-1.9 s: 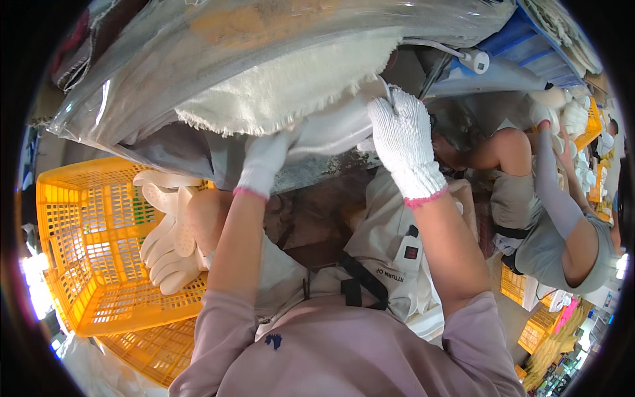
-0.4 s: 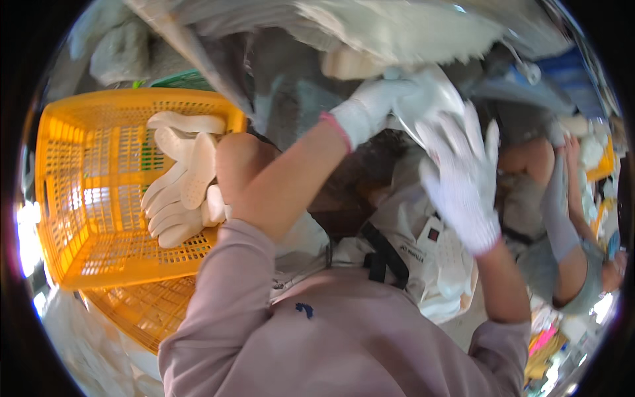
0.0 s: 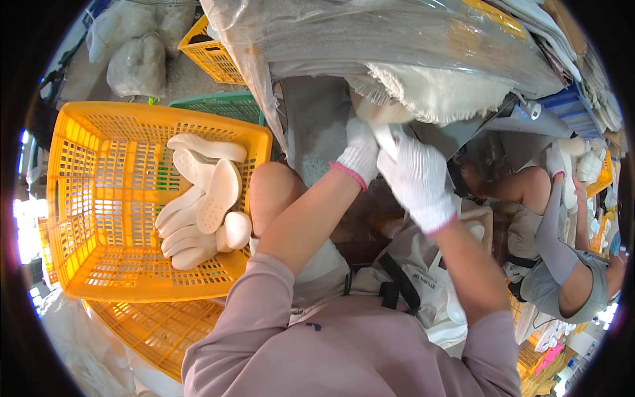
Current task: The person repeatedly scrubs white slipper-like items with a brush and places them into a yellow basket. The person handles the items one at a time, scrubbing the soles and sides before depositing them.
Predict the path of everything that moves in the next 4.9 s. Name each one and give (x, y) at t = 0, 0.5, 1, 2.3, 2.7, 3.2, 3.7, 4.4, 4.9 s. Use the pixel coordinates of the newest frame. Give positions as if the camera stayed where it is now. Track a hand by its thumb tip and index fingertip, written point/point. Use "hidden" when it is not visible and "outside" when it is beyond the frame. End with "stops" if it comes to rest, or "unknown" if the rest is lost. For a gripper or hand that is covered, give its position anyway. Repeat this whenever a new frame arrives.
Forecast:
white slipper sole: (385, 139) (389, 152) (404, 204) (389, 170) (393, 197) (389, 134) (392, 179) (441, 262) (455, 293)
white slipper sole: (218, 196) (218, 196) (218, 196) (218, 196) (218, 196) (218, 196) (218, 196) (228, 187) (305, 190)
left hand: (360, 103)/(380, 97) (387, 144)/(377, 132) (388, 114)/(410, 134) (391, 136)/(379, 126) (357, 109)/(384, 103) (392, 106)/(389, 92) (360, 110)/(382, 108) (254, 176)/(247, 171) (279, 143)/(271, 128)
right hand: (388, 157)/(387, 139) (376, 139)/(387, 142) (381, 198)/(382, 176) (365, 145)/(386, 136) (374, 167)/(375, 145) (381, 153)/(391, 145) (403, 209)/(416, 188) (460, 332)/(458, 333) (449, 258)/(451, 254)

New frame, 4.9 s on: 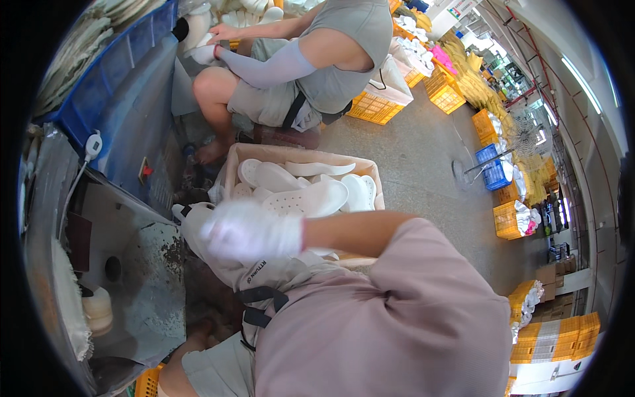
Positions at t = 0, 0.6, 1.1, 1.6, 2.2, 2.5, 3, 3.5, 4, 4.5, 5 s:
white slipper sole: (169, 356) (166, 275) (123, 260) (130, 242) (149, 280) (121, 250) (133, 295) (129, 296) (117, 297) (157, 316) (155, 318)
left hand: (143, 359)/(134, 361) (176, 271)/(165, 266) (120, 276)/(119, 282) (118, 239)/(119, 234) (138, 261)/(136, 256) (129, 243)/(134, 234) (121, 271)/(114, 254) (122, 282)/(131, 269) (127, 276)/(124, 266) (111, 282)/(119, 252) (127, 304)/(129, 268)
right hand: (222, 248)/(224, 241) (210, 281)/(187, 264) (127, 246)/(121, 235) (141, 250)/(121, 213) (111, 244)/(115, 224) (156, 250)/(136, 254) (144, 300)/(135, 296) (144, 299)/(144, 288) (128, 307)/(122, 293) (146, 330)/(141, 314) (183, 332)/(169, 314)

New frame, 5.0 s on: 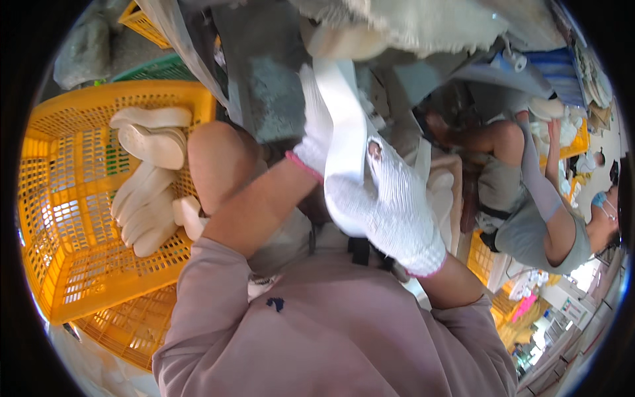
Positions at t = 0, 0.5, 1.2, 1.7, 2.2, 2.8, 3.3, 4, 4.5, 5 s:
white slipper sole: (344, 144) (339, 84) (340, 82) (353, 132) (350, 89) (431, 272) hidden hidden hidden hidden
white slipper sole: (152, 117) (152, 117) (152, 117) (152, 117) (152, 117) (152, 117) (152, 117) (338, 178) (409, 102) (309, 98)
left hand: (301, 70)/(356, 77) (300, 46)/(342, 55) (345, 87)/(330, 71) (318, 54)/(348, 58) (347, 58)/(344, 49) (371, 110)/(367, 121) (141, 135)/(135, 140) (303, 198)/(300, 153) (382, 65)/(389, 60) (311, 92)/(306, 81)
right hand: (339, 191)/(351, 164) (325, 99)/(343, 78) (319, 99)/(349, 83) (332, 116)/(341, 78) (349, 126)/(351, 110) (420, 278)/(422, 274) (429, 266)/(426, 267) (420, 180)/(410, 160) (436, 144)/(442, 123) (390, 60)/(392, 60)

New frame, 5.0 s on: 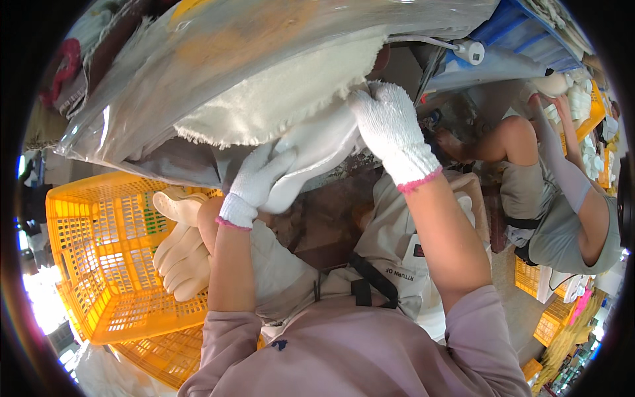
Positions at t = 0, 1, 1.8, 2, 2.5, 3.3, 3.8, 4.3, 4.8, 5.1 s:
white slipper sole: (313, 151) (335, 172) (364, 165) (340, 135) (335, 136) (366, 190) (352, 184) (342, 177) (349, 141) (332, 148)
left hand: (293, 155)/(293, 142) (336, 158)/(336, 145) (292, 132)/(327, 125) (278, 114)/(303, 95) (298, 115)/(322, 105) (310, 112)/(334, 109) (284, 104)/(322, 98) (285, 115)/(329, 118) (289, 114)/(336, 101) (297, 125)/(316, 117)
right hand: (351, 105)/(359, 102) (350, 97)/(362, 95) (347, 221)/(332, 199) (316, 174)/(315, 160) (305, 161)/(314, 157) (316, 189)/(313, 152) (279, 170)/(287, 161) (295, 184)/(308, 168) (319, 182)/(310, 158) (294, 171)/(299, 142)

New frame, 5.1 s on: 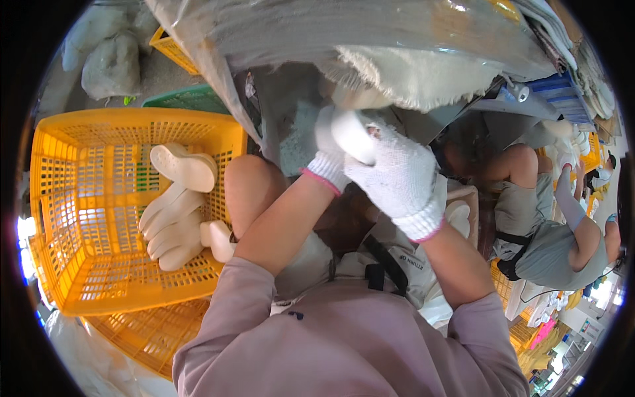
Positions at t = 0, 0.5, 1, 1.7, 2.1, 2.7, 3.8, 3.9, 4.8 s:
white slipper sole: (353, 137) (353, 127) (357, 135) (361, 136) (375, 174) (373, 183) hidden hidden hidden
white slipper sole: (183, 168) (183, 168) (183, 168) (183, 168) (183, 168) (183, 168) (183, 168) (182, 170) (395, 191)
left hand: (336, 107)/(358, 104) (337, 102)/(362, 107) (341, 107)/(369, 106) (326, 94)/(352, 72) (341, 117)/(388, 123) (374, 149)/(350, 134) (189, 169)/(184, 179) (191, 156)/(191, 166) (374, 170)/(382, 161)
right hand: (349, 150)/(360, 124) (344, 144)/(363, 131) (350, 155)/(363, 129) (373, 162)/(379, 158) (392, 235)/(392, 214) (392, 218)/(391, 204) (459, 263)/(466, 259) (468, 256)/(472, 250) (442, 233)/(440, 214)

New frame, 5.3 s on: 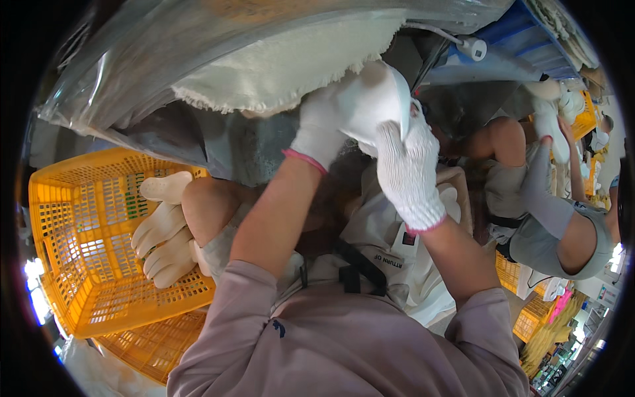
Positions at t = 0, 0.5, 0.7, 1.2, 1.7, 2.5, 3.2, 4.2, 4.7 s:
white slipper sole: (375, 104) (305, 152) (360, 147) (336, 92) (369, 142) (292, 127) (292, 123) (317, 192) (298, 180)
left hand: (331, 82)/(344, 77) (308, 149)/(306, 131) (349, 111)/(349, 111) (300, 90)/(301, 91) (361, 105)/(360, 100) (279, 94)/(304, 90) (305, 110)/(314, 107) (278, 113)/(303, 113) (275, 128)/(313, 129)
right hand: (375, 133)/(387, 122) (344, 86)/(355, 87) (356, 137)/(375, 114) (362, 86)/(378, 78) (358, 153)/(364, 109) (292, 149)/(299, 135) (281, 143)/(294, 129) (311, 196)/(307, 166) (304, 238)/(310, 201)

